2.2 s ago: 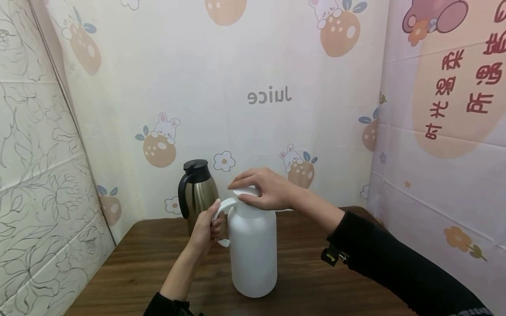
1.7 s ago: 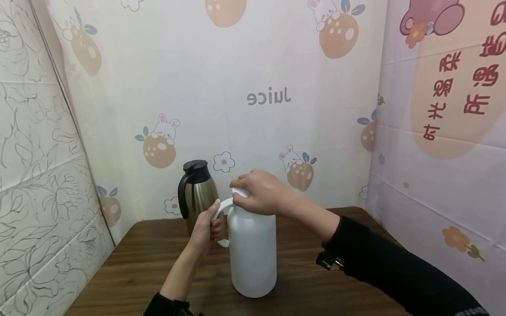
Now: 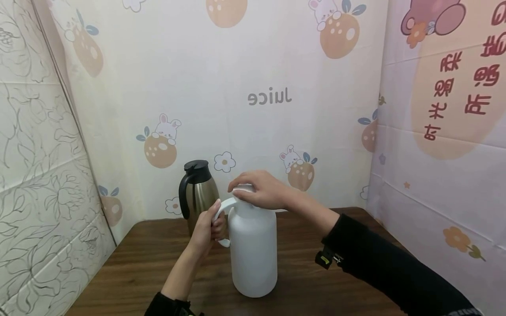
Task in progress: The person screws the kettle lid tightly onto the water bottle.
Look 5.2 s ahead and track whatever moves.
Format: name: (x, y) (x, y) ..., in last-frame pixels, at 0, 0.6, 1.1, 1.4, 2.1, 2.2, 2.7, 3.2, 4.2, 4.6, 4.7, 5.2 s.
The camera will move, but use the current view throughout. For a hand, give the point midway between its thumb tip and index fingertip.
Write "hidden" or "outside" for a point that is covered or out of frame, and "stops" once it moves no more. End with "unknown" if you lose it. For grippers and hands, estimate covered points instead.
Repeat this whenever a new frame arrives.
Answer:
white thermos lid: (247, 188) (245, 188) (246, 192) (248, 191) (243, 191) (242, 191) (247, 194) (247, 193) (241, 191) stops

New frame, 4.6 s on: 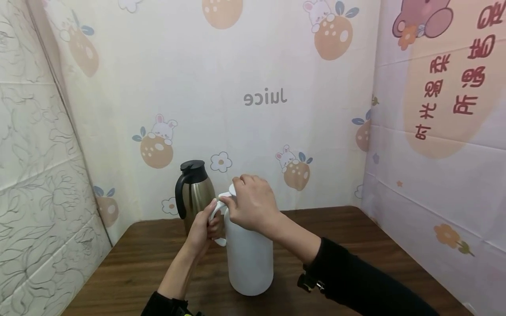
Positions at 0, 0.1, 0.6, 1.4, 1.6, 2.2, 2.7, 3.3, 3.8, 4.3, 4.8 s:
white thermos jug: (250, 247) (250, 247) (249, 248) (248, 246) (249, 246) (250, 245) (251, 244) (249, 239) (248, 235) (248, 234) (245, 223)
white thermos lid: (235, 190) (234, 190) (233, 190) (240, 191) (241, 189) (244, 188) (244, 188) (245, 185) (244, 183) (245, 182) (241, 174)
right hand: (235, 192) (235, 192) (234, 192) (240, 191) (245, 195) (253, 199) (252, 201) (260, 194) (268, 191) (286, 189) (299, 201)

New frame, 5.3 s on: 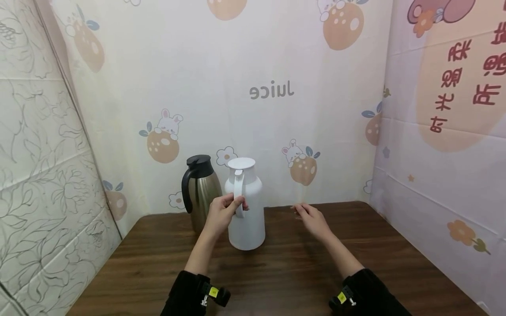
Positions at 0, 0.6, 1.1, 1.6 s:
white thermos jug: (245, 209) (242, 200) (240, 197) hidden
left hand: (252, 202) (252, 192) (252, 189) unknown

